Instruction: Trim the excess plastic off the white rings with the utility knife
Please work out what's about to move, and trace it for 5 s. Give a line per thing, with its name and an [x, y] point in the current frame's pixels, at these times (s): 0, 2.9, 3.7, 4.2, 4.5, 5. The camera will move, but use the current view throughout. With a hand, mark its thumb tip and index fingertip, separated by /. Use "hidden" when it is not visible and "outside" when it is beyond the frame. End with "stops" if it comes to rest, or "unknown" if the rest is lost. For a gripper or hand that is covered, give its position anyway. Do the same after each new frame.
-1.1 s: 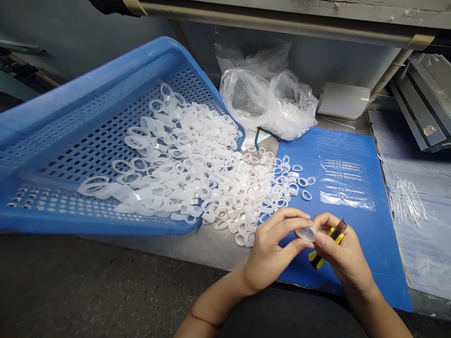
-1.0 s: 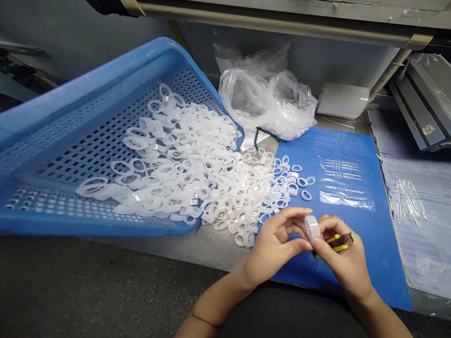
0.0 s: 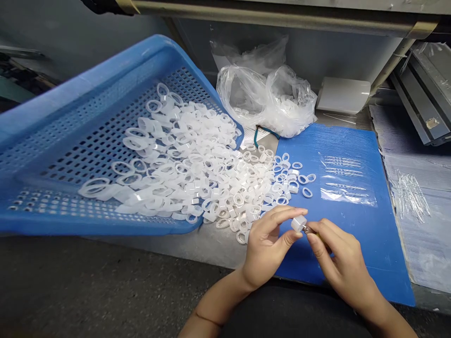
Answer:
yellow and black utility knife: [311, 232] outside [342, 204] [335, 236] [328, 246] [329, 239]
white plastic ring: [299, 223] [430, 305] hidden hidden [273, 239] [269, 244]
white plastic ring: [307, 192] [307, 192] [307, 194] [300, 224] [297, 231] [285, 224]
left hand: [305, 231]/[306, 213] outside/[423, 281] [302, 255]/[297, 259] [295, 230]/[298, 214] [303, 236]/[303, 212] [283, 217]/[303, 221]
right hand: [310, 235]/[302, 239] [450, 334]/[412, 323] [314, 195]/[310, 191] [306, 222]/[306, 228] [304, 234]/[303, 240] [313, 222]/[307, 221]

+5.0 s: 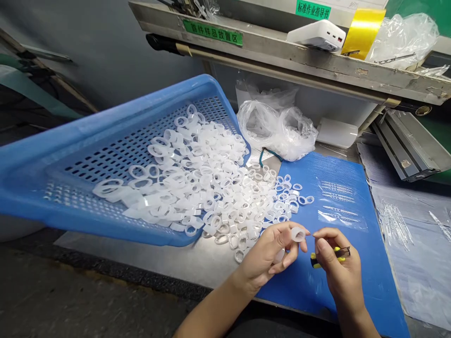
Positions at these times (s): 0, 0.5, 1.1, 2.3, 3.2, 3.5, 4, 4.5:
yellow and black utility knife: [331, 256] [332, 255] [323, 256] [322, 257] [340, 212] [320, 222] [310, 264] [312, 252]
white plastic ring: [309, 199] [309, 199] [309, 199] [309, 199] [311, 202] [309, 218] [296, 240] [298, 240]
left hand: [295, 228]/[308, 237] [298, 221]/[308, 248] [308, 250]/[309, 230] [312, 258]/[307, 238] [294, 232]/[289, 247] [295, 233]/[294, 240] [304, 252]/[304, 231] [303, 251]/[303, 234]
right hand: [317, 239]/[310, 238] [313, 242]/[304, 242] [305, 242]/[303, 251] [308, 238]/[308, 260] [316, 206]/[310, 205] [304, 219]/[308, 228] [299, 235]/[299, 244] [301, 235]/[306, 248]

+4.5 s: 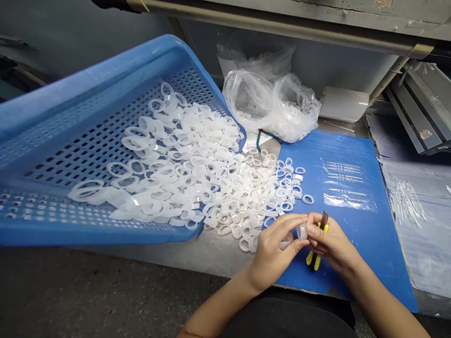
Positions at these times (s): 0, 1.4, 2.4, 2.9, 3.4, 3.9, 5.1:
yellow and black utility knife: [319, 241] [336, 238] [327, 244] [327, 244] [328, 243] [328, 241] [322, 271]
white plastic ring: [302, 231] [293, 225] stops
left hand: [308, 240]/[307, 223] [289, 226]/[303, 223] [298, 234]/[305, 226] [298, 233]/[305, 226] [297, 233]/[304, 227] [293, 227]/[302, 223] [300, 236]/[299, 220]
right hand: [305, 225]/[311, 237] [315, 227]/[314, 234] [304, 237]/[294, 231] [304, 237]/[295, 232] [304, 236]/[300, 237] [311, 235]/[313, 231] [300, 234]/[301, 252]

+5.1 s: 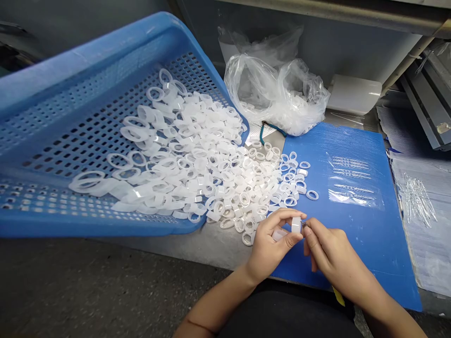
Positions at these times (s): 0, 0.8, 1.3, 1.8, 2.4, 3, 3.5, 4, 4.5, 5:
yellow and black utility knife: [326, 269] [333, 268] [342, 234] [368, 269] [346, 262] [342, 254] [344, 253] [348, 243] [345, 245] [352, 251]
white plastic ring: [297, 225] [295, 225] [294, 226] [310, 248] [312, 229] [315, 226] [317, 227] [315, 228] [312, 227] [310, 226]
left hand: [304, 233]/[304, 216] [297, 228]/[302, 215] [288, 219]/[306, 225] [300, 231]/[328, 242] [307, 216]/[319, 225] [313, 223]/[316, 222] [312, 230]/[315, 223] [309, 235]/[312, 221] [312, 237]/[312, 221] [310, 237]/[308, 223]
right hand: [305, 230]/[305, 249] [304, 229]/[308, 253] [323, 229]/[321, 234] [342, 264]/[332, 261] [316, 244]/[314, 246] [317, 236]/[315, 246] [318, 235]/[320, 247] [321, 234]/[333, 245] [317, 234]/[320, 238] [323, 236]/[336, 253]

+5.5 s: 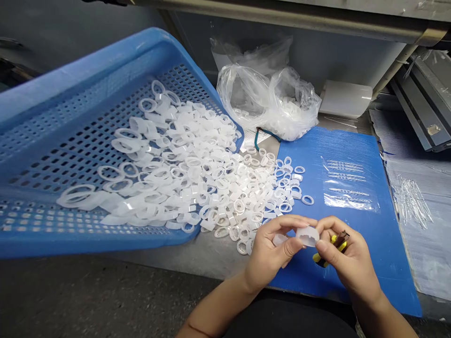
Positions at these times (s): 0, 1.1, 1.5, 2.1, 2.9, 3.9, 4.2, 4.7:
yellow and black utility knife: [332, 249] [313, 240] [314, 240] [331, 239] [345, 223] [326, 246] [326, 241] [328, 236]
white plastic ring: [307, 236] [296, 228] [295, 227] [295, 226] [300, 228] [286, 232] [288, 236] [289, 239]
white plastic ring: [308, 200] [308, 200] [308, 200] [308, 200] [308, 200] [304, 230] [306, 232] [304, 234]
left hand: [304, 241]/[309, 227] [299, 234]/[303, 218] [299, 235]/[304, 217] [298, 232]/[301, 216] [301, 221]/[309, 219] [311, 239]/[308, 217] [311, 240]/[311, 222] [311, 242]/[310, 224]
right hand: [311, 239]/[311, 243] [308, 235]/[303, 249] [306, 235]/[302, 247] [308, 231]/[305, 237] [326, 209]/[323, 210] [308, 225]/[308, 250] [304, 224]/[310, 247] [303, 227]/[312, 245]

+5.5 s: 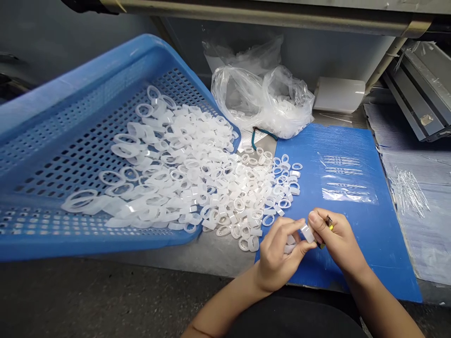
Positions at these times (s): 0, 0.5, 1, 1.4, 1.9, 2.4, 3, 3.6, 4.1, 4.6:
yellow and black utility knife: [327, 227] [326, 230] [321, 229] [324, 229] [318, 230] [335, 235] [330, 235] [328, 240] stops
white plastic ring: hidden hidden hidden hidden hidden [289, 232] [277, 226] [281, 225] [277, 230] [278, 230]
white plastic ring: [307, 233] [304, 234] [304, 236] [302, 240] [297, 234] [307, 224] [299, 225] [298, 225] stops
left hand: [313, 240]/[308, 224] [315, 240]/[302, 229] [312, 237]/[301, 233] [314, 240]/[298, 234] [306, 233]/[298, 232] [308, 240]/[308, 218] [294, 229]/[297, 222] [298, 231]/[298, 215] [299, 234]/[296, 218] [298, 234]/[295, 217]
right hand: [307, 212]/[318, 240] [305, 216]/[314, 241] [298, 220]/[314, 241] [304, 219]/[313, 242] [294, 227]/[307, 242] [308, 231]/[305, 237] [303, 228]/[304, 230] [304, 233]/[298, 231] [312, 228]/[308, 232] [319, 230]/[317, 244]

